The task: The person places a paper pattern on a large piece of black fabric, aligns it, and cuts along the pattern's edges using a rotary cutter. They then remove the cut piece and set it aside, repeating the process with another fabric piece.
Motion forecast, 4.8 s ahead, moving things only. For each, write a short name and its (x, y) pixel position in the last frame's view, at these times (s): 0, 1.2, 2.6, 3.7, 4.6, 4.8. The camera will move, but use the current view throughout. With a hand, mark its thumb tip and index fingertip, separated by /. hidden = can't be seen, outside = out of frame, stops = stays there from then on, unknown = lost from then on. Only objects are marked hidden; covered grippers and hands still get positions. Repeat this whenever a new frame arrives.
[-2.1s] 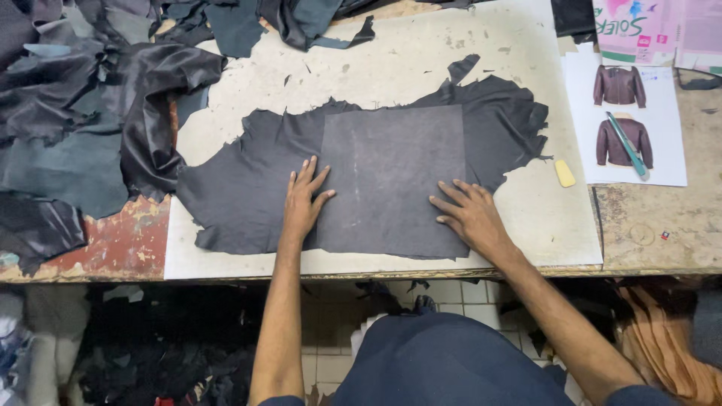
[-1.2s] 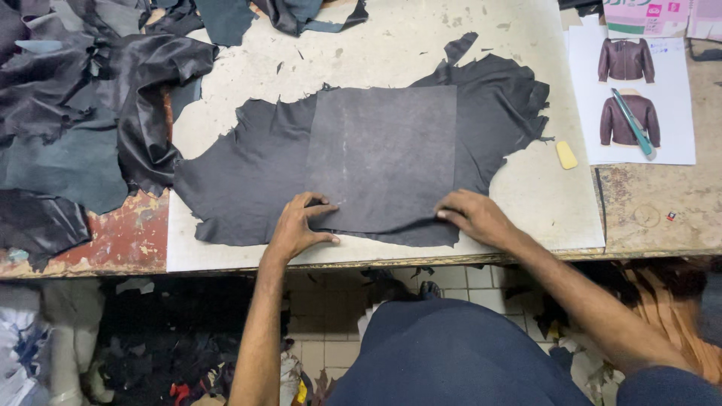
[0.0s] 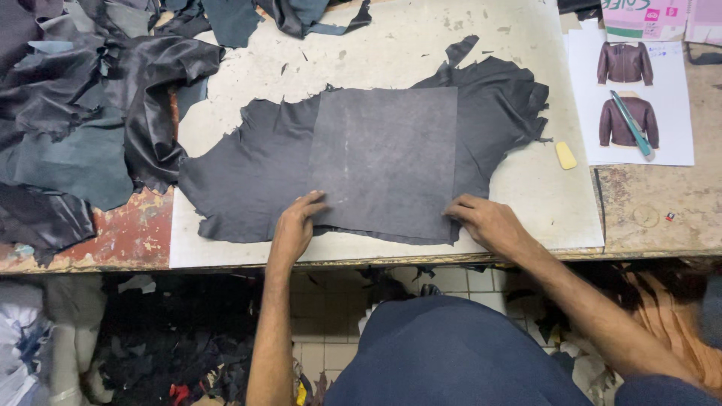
grey square paper pattern: (384, 162) (390, 165) (367, 126) (361, 105) (364, 113) (368, 120)
left hand: (308, 217)/(325, 201) (323, 212)/(322, 183) (332, 66)/(333, 57) (328, 71)/(335, 70) (327, 69)/(339, 66) (319, 61)/(327, 52)
right hand: (463, 222)/(448, 214) (452, 233)/(445, 210) (411, 187)/(417, 166) (370, 104)/(370, 87) (375, 113)/(382, 94) (373, 108)/(381, 85)

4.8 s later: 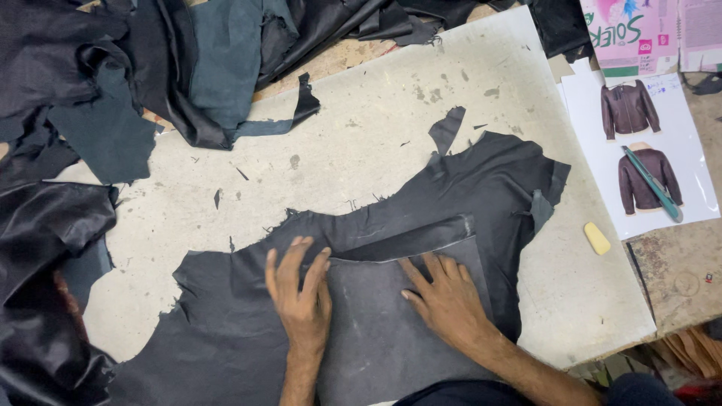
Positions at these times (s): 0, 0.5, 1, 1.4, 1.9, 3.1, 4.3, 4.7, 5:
grey square paper pattern: (406, 325) (400, 296) (397, 298) (399, 309) (403, 328) (418, 351) (414, 312) (473, 302) (493, 288)
large black leather hide: (354, 316) (354, 316) (354, 316) (354, 316) (354, 316) (375, 337) (363, 331) (342, 331) (340, 324)
left hand: (315, 268)/(325, 256) (368, 282)/(359, 262) (336, 310)/(338, 285) outside/(325, 403) outside outside outside outside (184, 285)/(154, 279)
right hand: (403, 297)/(404, 259) (402, 284)/(399, 240) (418, 305)/(394, 286) outside/(466, 405) outside outside (378, 404)/(365, 354) (433, 369)/(427, 318) (455, 339)/(464, 289)

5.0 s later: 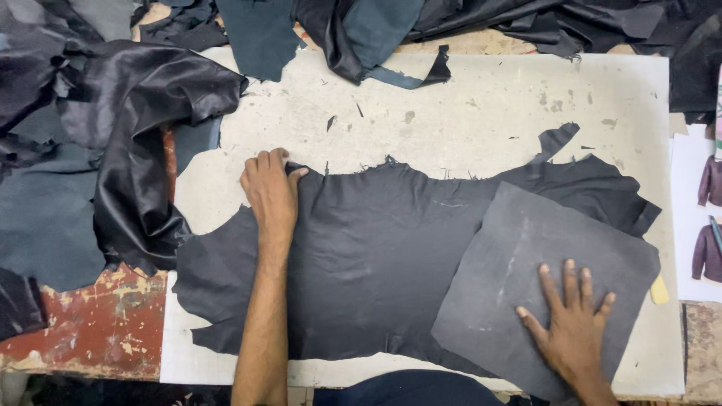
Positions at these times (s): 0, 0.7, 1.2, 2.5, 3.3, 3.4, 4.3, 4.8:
grey square paper pattern: (547, 291) (574, 287) stops
left hand: (303, 171)/(283, 154) (291, 166)/(286, 170) (283, 149)/(275, 154) (437, 317)/(385, 259) (441, 337)/(387, 277) (435, 334)/(389, 280) (467, 171)/(454, 167) (467, 170)/(456, 167)
right hand: (520, 311)/(545, 268) (391, 317)/(382, 266) (380, 388)/(345, 354) (411, 151)/(409, 149) (416, 167)/(416, 157) (428, 167)/(424, 154) (421, 312)/(407, 266) (446, 291)/(438, 229)

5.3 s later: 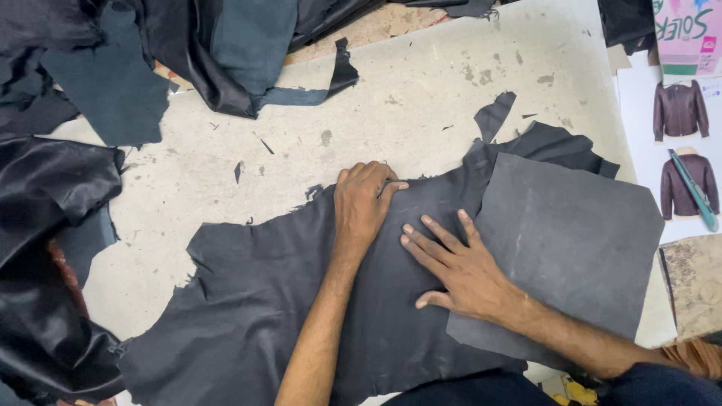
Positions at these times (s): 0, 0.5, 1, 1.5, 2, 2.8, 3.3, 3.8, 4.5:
grey square paper pattern: (555, 259) (555, 259) (555, 259) (555, 259) (555, 259) (553, 260) (382, 303) (359, 294) (357, 295)
large black leather hide: (375, 284) (379, 286) (386, 291) (383, 280) (390, 285) (396, 290) (403, 284) stops
left hand: (407, 183)/(391, 183) (294, 216)/(259, 194) (205, 268)/(193, 271) (195, 259)/(186, 268) (201, 260)/(189, 263) (336, 366)/(280, 348) (242, 394)/(194, 392) outside/(197, 400) (417, 367)/(353, 369)
right hand: (416, 301)/(407, 234) (437, 280)/(448, 232) (380, 357)/(354, 307) (374, 286)/(356, 232) outside (507, 323)/(542, 267) outside/(326, 358) (343, 389)/(331, 339) (401, 329)/(373, 292)

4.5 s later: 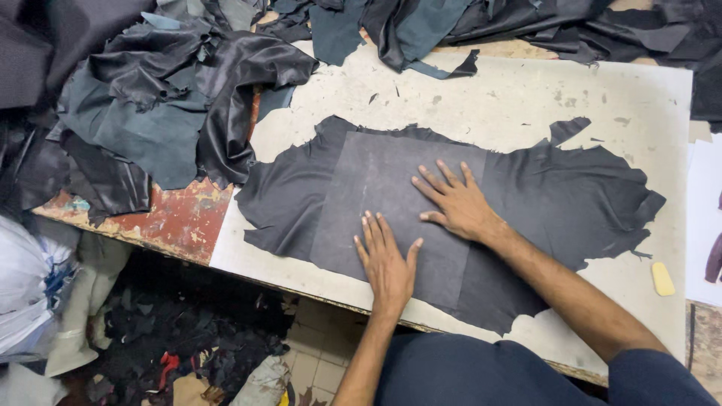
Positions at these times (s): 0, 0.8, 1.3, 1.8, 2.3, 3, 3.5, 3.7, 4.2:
grey square paper pattern: (397, 217) (402, 211) (397, 212) (380, 211) (379, 208) (384, 199) (392, 203) stops
left hand: (419, 242)/(377, 217) (402, 230)/(411, 178) (409, 210)/(394, 165) (393, 208)/(373, 162) (392, 203)/(373, 156) (398, 199)/(378, 154) (406, 202)/(384, 157) stops
right hand: (420, 218)/(415, 178) (453, 287)/(449, 263) (453, 281)/(449, 257) (428, 303)/(425, 266) (441, 260)/(450, 217) (488, 170)/(491, 148) (454, 225)/(456, 198) stops

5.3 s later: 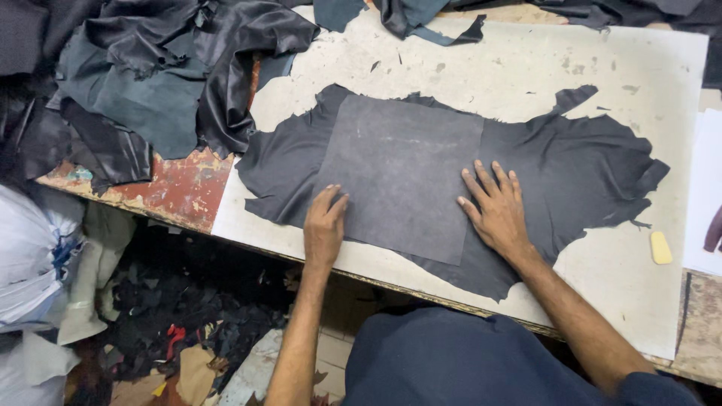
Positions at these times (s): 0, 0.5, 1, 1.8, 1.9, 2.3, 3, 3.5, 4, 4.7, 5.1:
grey square paper pattern: (399, 176) (394, 178) (395, 172) (394, 176) (391, 176) (394, 179) (389, 179) (386, 177) (373, 180) (376, 178) (389, 183)
large black leather hide: (442, 186) (442, 186) (442, 186) (442, 180) (441, 180) (443, 177) (421, 185) stops
left hand: (342, 209)/(345, 194) (397, 206)/(370, 167) (396, 201)/(369, 161) (384, 221)/(386, 206) (384, 222)/(386, 206) (383, 230)/(384, 210) (383, 257)/(383, 223) (371, 235)/(372, 212) (376, 209)/(362, 158) (380, 211)/(366, 160) (391, 198)/(376, 155)
right hand: (459, 202)/(464, 172) (457, 203)/(463, 172) (456, 197)/(461, 165) (419, 267)/(414, 260) (418, 265)/(415, 259) (412, 267)/(411, 259) (437, 242)/(441, 210) (434, 246)/(440, 209) (425, 245)/(442, 248) (430, 253)/(436, 231) (512, 268)/(521, 245)

